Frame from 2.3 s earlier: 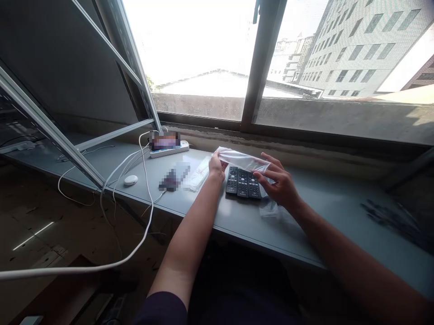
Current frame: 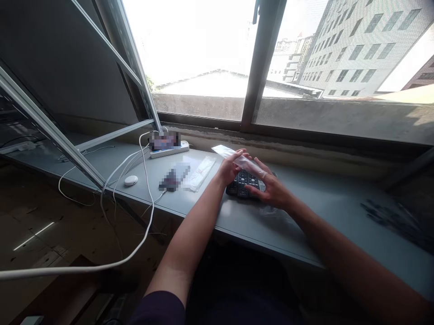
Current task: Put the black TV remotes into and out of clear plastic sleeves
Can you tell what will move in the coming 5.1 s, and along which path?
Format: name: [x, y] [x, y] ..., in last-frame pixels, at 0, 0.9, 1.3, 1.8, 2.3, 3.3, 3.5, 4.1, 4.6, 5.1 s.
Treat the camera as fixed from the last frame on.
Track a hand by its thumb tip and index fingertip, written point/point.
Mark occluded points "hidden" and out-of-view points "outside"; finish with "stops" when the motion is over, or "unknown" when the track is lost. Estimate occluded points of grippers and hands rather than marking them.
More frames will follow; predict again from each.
clear plastic sleeve: [239, 160] [238, 158] [233, 158] [234, 158] [233, 159] [231, 158] stops
left hand: [242, 152]/[245, 150] [245, 153]/[246, 150] [237, 150]/[237, 147] [236, 151]/[235, 148] [234, 151]/[233, 149] [232, 151]/[231, 149] stops
right hand: [245, 187]/[244, 162] [246, 188]/[242, 164] [247, 186]/[242, 168] [248, 185]/[242, 170] [249, 184]/[243, 170] [251, 182]/[244, 172] [253, 177]/[248, 167] [256, 180]/[257, 176] [249, 181]/[252, 175] [251, 179]/[253, 169]

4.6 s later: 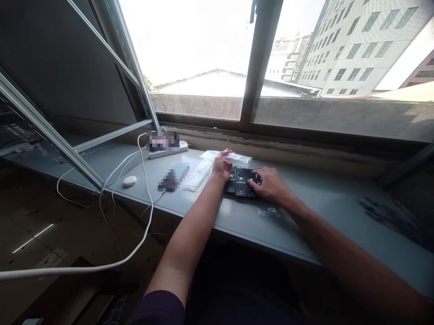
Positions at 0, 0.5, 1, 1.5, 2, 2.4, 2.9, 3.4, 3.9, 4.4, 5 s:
black TV remote: [252, 183] [253, 181] [266, 165] [272, 160] [269, 165] [271, 163] [272, 169] [267, 171] [269, 170] stops
right hand: [248, 180]/[251, 174] [250, 178]/[252, 168] [264, 162]/[263, 166] [279, 154]/[271, 155] [276, 158]/[268, 158] [274, 157]/[263, 156] [270, 162]/[261, 158] [269, 162]/[260, 160] [269, 162]/[263, 159] [273, 157]/[264, 158] [271, 160]/[260, 160]

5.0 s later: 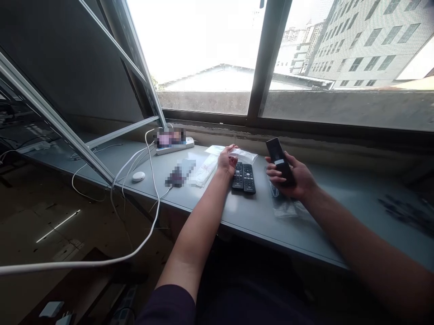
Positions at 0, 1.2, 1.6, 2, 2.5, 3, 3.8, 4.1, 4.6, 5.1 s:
black TV remote: [280, 162] [274, 162] [270, 161] [275, 159] [273, 158] [272, 162] [271, 163] [273, 162] [272, 166] [270, 159]
right hand: [280, 155]/[269, 155] [278, 158]/[268, 158] [269, 164]/[270, 157] [269, 163]/[277, 156] [269, 162]/[275, 155] [278, 156]/[273, 157] [275, 158]/[269, 157] [275, 159]/[266, 157] [271, 162]/[267, 158] [266, 164]/[268, 155]

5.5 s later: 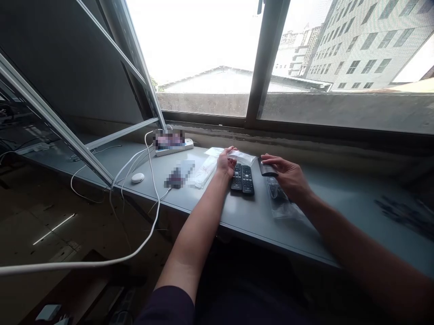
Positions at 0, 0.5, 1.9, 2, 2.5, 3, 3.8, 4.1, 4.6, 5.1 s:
clear plastic sleeve: [231, 155] [230, 155] [224, 152] [227, 151] [236, 150] [232, 147] [233, 148] [236, 148] [229, 149] [229, 148]
black TV remote: [269, 167] [268, 160] [263, 172] [261, 171] [259, 168] [258, 163] [250, 155] [251, 155] [240, 152] [239, 151]
left hand: [232, 147]/[233, 147] [232, 147]/[232, 147] [226, 144]/[225, 141] [231, 144]/[231, 141] [248, 147]/[248, 145] [247, 148]/[247, 144] [242, 143]/[243, 143] [241, 143]/[242, 144] [234, 143]/[234, 145] [232, 143]/[232, 145]

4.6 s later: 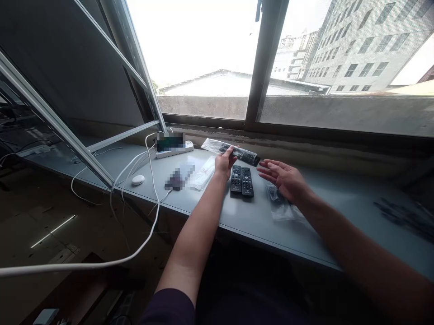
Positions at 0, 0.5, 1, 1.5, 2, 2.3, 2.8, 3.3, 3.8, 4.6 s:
clear plastic sleeve: [229, 151] [228, 150] [231, 151] [233, 151] [235, 151] [236, 150] [238, 151] [240, 152] [234, 150] [241, 155]
black TV remote: [240, 154] [239, 153] [237, 153] [236, 151] [235, 151] [234, 149] [234, 148] [234, 148] [228, 148] [234, 152]
left hand: [234, 145]/[233, 147] [232, 145]/[232, 147] [238, 146]/[236, 147] [239, 146]/[240, 148] [243, 147]/[243, 149] [245, 148]/[245, 149] [251, 151]/[250, 151] [254, 154]/[253, 154] [246, 149]/[246, 149] [236, 143]/[239, 148]
right hand: [267, 164]/[265, 162] [266, 164]/[263, 162] [264, 164]/[263, 163] [263, 164]/[260, 162] [263, 165]/[258, 162] [263, 166]/[256, 163] [263, 168]/[253, 163] [263, 169]/[253, 163] [276, 158]/[268, 155] [268, 161]/[260, 162]

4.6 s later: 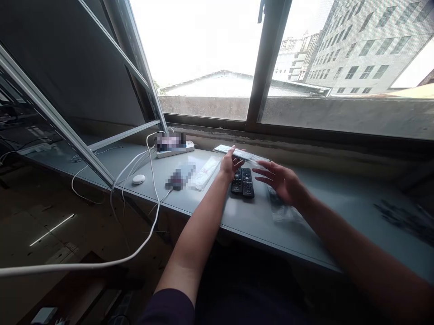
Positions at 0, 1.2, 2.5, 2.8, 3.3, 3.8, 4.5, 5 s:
clear plastic sleeve: [241, 155] [248, 150] [275, 163] [271, 167] [273, 167] [276, 188] [261, 192] [262, 191]
black TV remote: [235, 153] [241, 150] [261, 158] [260, 158] [263, 161] [273, 182] [261, 184] [260, 184]
left hand: [237, 144]/[240, 149] [231, 143]/[234, 146] [252, 157]/[256, 145] [253, 159]/[255, 143] [248, 152]/[248, 149] [247, 155]/[247, 154] [250, 167]/[252, 165] [250, 168]/[251, 166]
right hand: [269, 162]/[261, 163] [282, 156]/[275, 159] [270, 168]/[255, 168] [272, 162]/[258, 165] [273, 160]/[268, 161] [267, 168]/[265, 171] [257, 184]/[257, 189] [254, 185]/[252, 179]

